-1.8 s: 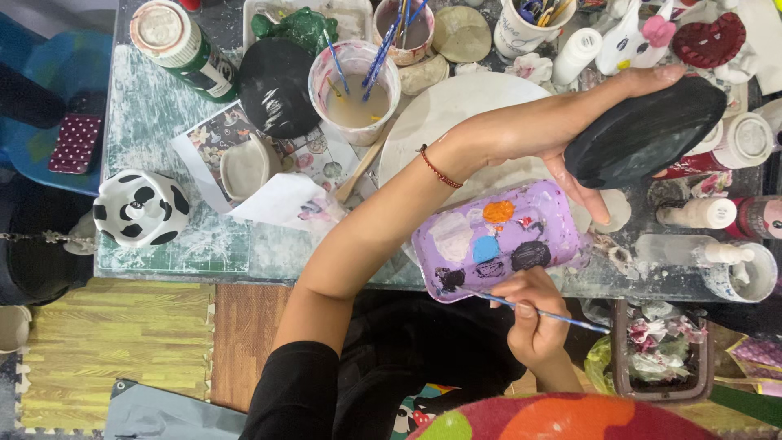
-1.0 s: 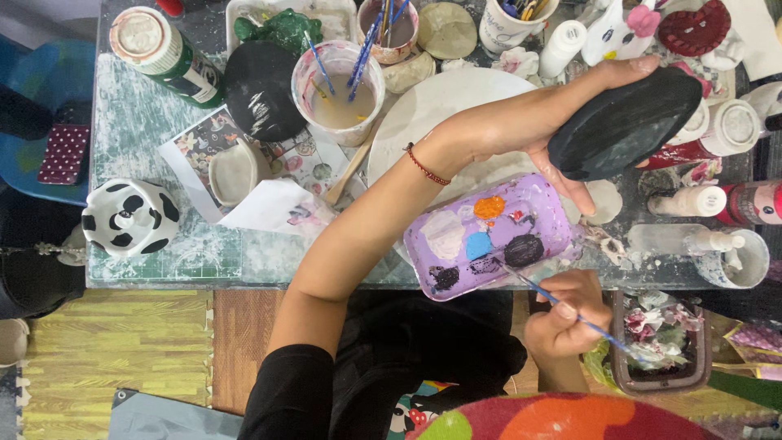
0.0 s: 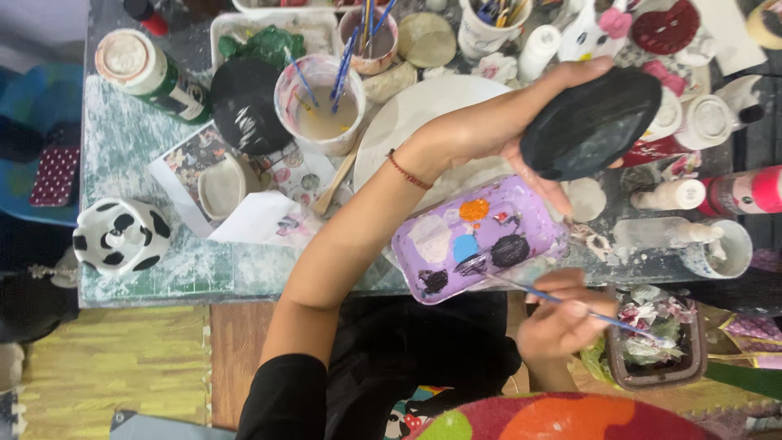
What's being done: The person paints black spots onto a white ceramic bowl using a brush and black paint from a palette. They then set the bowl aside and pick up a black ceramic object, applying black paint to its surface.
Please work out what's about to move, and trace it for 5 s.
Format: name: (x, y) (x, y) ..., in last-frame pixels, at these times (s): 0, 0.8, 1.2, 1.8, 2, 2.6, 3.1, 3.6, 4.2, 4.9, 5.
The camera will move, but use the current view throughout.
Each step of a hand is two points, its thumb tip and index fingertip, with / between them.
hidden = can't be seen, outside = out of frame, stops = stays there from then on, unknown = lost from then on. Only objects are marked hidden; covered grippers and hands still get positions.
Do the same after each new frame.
black oval ceramic dish: (591, 125) (590, 137) (590, 134) (592, 141) (592, 142) (590, 140) (597, 143) (580, 145) stops
blue paintbrush: (574, 308) (716, 311) (730, 309) (759, 291) (736, 324) (685, 341) (639, 272) (625, 280) (648, 295) (680, 264) (738, 277)
left hand: (599, 46)/(624, 138) (590, 49)/(643, 141) (589, 46)/(646, 136) (598, 51)/(649, 137) (600, 55)/(651, 141) (598, 55)/(652, 141) (602, 58)/(646, 139) (588, 71)/(616, 135) (599, 66)/(628, 143) (598, 71)/(627, 152) (592, 72)/(618, 148)
right hand: (575, 295)/(568, 287) (745, 305)/(735, 288) (751, 302)/(742, 282) (771, 286)/(755, 270) (736, 294)/(744, 281) (660, 302)/(673, 295) (653, 280)/(660, 260) (632, 286)/(642, 263) (663, 299)/(666, 276) (697, 267)/(690, 252) (752, 270)/(733, 259)

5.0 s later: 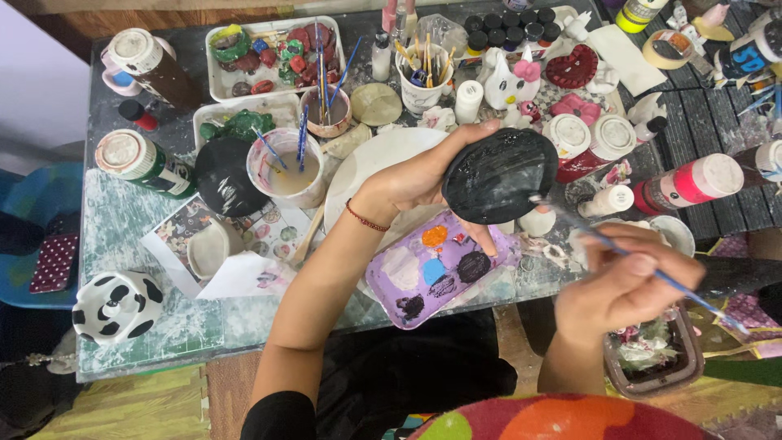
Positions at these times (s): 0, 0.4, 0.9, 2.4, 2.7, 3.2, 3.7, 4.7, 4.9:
black oval ceramic dish: (499, 176) (499, 174) (499, 179) (493, 185) stops
blue paintbrush: (639, 264) (563, 307) (601, 273) (603, 328) (592, 288) (595, 323) (585, 297) (609, 266) (595, 305)
left hand: (485, 119)/(527, 173) (490, 116)/(546, 170) (493, 119)/(542, 168) (490, 124)/(535, 188) (492, 130)/(536, 193) (492, 130)/(535, 193) (490, 134)/(518, 177) (492, 141)/(512, 197) (487, 137)/(524, 186)
right hand: (644, 256)/(634, 249) (553, 288)/(554, 279) (598, 269)/(603, 252) (578, 298)/(573, 289) (591, 278)/(588, 266) (587, 305)/(586, 299) (568, 281)/(575, 278) (601, 261)/(603, 247) (559, 275)/(562, 276)

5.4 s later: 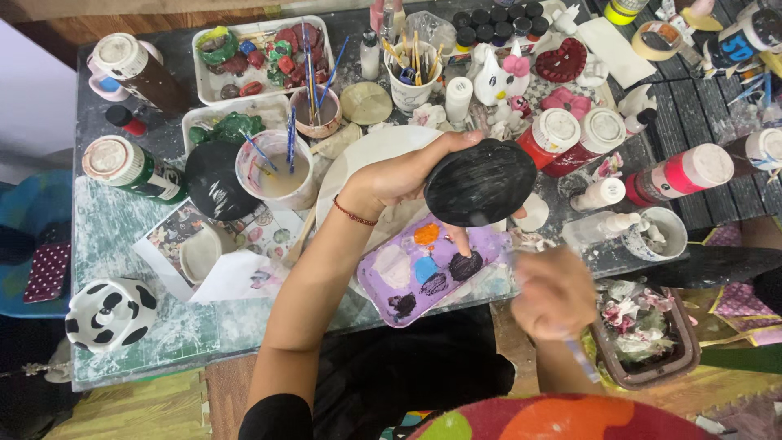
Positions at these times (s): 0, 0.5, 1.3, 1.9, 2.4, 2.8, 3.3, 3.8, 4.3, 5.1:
blue paintbrush: (552, 312) (591, 327) (579, 248) (476, 326) (467, 325) (458, 336) (470, 341) (496, 325) (597, 275) (584, 287)
left hand: (472, 136)/(498, 192) (473, 128)/(506, 181) (474, 128)/(508, 175) (465, 128)/(510, 189) (460, 128)/(506, 193) (457, 130)/(508, 192) (461, 131)/(509, 190) (475, 129)/(510, 190) (477, 128)/(514, 181) (470, 129)/(508, 162)
right hand: (512, 282)/(518, 287) (618, 332)/(604, 311) (591, 269)/(587, 246) (461, 320)/(455, 317) (449, 317)/(450, 313) (436, 327)/(442, 324) (458, 325)/(460, 323) (476, 312)/(474, 313) (606, 278)/(607, 263) (573, 265)/(560, 244)

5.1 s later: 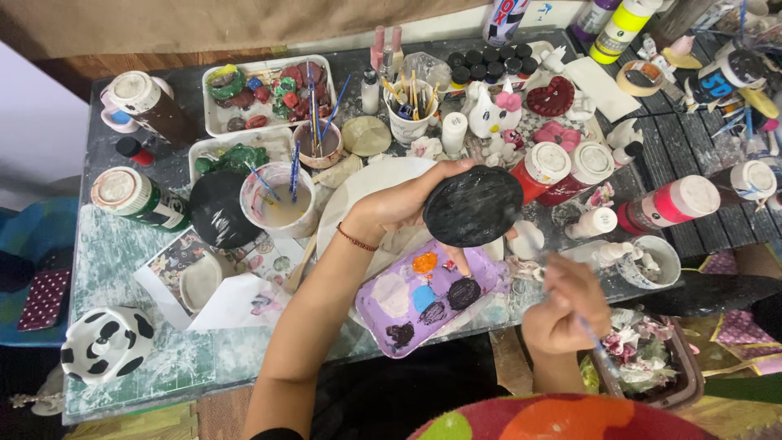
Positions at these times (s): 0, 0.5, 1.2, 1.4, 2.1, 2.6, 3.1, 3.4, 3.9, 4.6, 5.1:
black oval ceramic dish: (473, 207) (470, 204) (471, 208) (471, 207) (472, 206) (470, 207) (466, 209) (470, 215) (480, 225) (476, 230) (472, 236)
blue paintbrush: (577, 312) (545, 318) (540, 289) (553, 280) (539, 274) (577, 266) (565, 301) (534, 295) (558, 342) (554, 347) (555, 340)
left hand: (464, 161)/(500, 191) (461, 161)/(493, 181) (464, 165)/(492, 191) (463, 165)/(493, 186) (465, 164)/(500, 203) (468, 163)/(501, 187) (459, 169)/(494, 198) (466, 170)/(499, 196) (479, 181)/(498, 217) (477, 189)/(498, 222) (479, 195)/(499, 230)
right hand: (564, 290)/(552, 270) (538, 308)/(531, 299) (539, 282)/(529, 279) (549, 267)/(545, 247) (538, 278)/(540, 266) (575, 261)/(579, 257) (571, 294)/(581, 281) (531, 296)/(537, 285) (565, 324)/(562, 321) (559, 336)/(561, 329) (562, 351)/(548, 335)

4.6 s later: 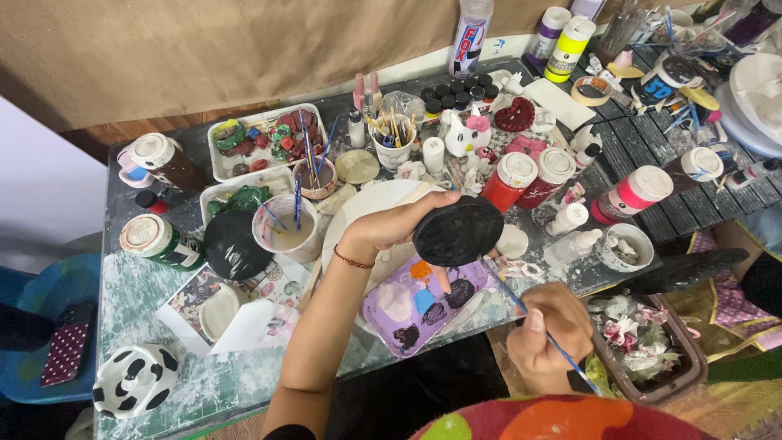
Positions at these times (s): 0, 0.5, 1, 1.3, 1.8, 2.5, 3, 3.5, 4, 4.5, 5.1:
black oval ceramic dish: (457, 232) (453, 237) (445, 232) (442, 230) (441, 228) (440, 230) (445, 231) (452, 231) stops
blue paintbrush: (538, 325) (537, 319) (537, 310) (540, 314) (523, 330) (516, 307) (519, 330) (522, 319) (497, 303) (501, 321) (497, 302)
left hand: (451, 195)/(476, 223) (453, 199)/(477, 229) (447, 188)/(457, 232) (439, 190)/(449, 230) (432, 191)/(457, 233) (441, 189)/(462, 228) (445, 195)/(470, 238) (447, 198)/(473, 233) (449, 200)/(473, 233) (449, 191)/(477, 223) (454, 185)/(483, 220)
right hand: (540, 313)/(542, 308) (543, 326)/(532, 316) (531, 309)/(546, 305) (538, 305)/(532, 300) (522, 316)/(526, 312) (511, 312)/(519, 308) (515, 305)/(521, 303) (526, 316)/(529, 306) (493, 297)/(487, 289) (495, 311)/(487, 307) (491, 296)/(492, 291)

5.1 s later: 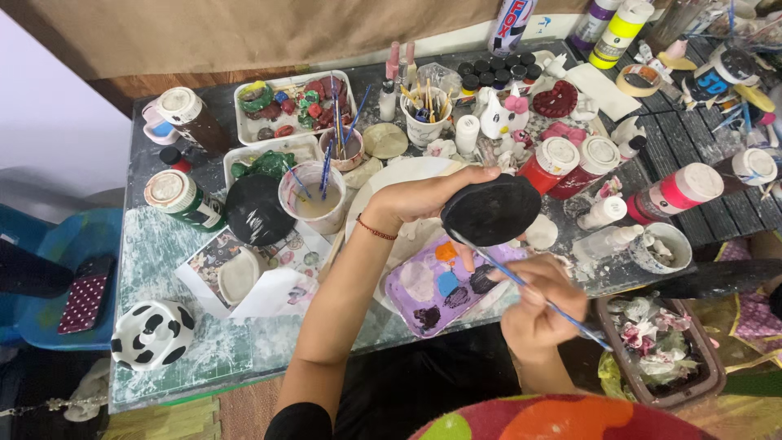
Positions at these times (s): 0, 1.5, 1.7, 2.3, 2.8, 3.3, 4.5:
blue paintbrush: (532, 291) (533, 316) (535, 317) (564, 316) (540, 302) (577, 309) (546, 325)
left hand: (496, 165)/(521, 205) (484, 171)/(506, 204) (490, 167)/(511, 199) (481, 170)/(507, 208) (484, 163)/(512, 207) (478, 157)/(510, 206) (477, 159)/(507, 203)
right hand: (527, 285)/(526, 279) (530, 308)/(528, 304) (539, 322)/(539, 306) (568, 311)/(570, 301) (545, 301)/(549, 294) (584, 304)/(587, 298) (529, 310)/(529, 301)

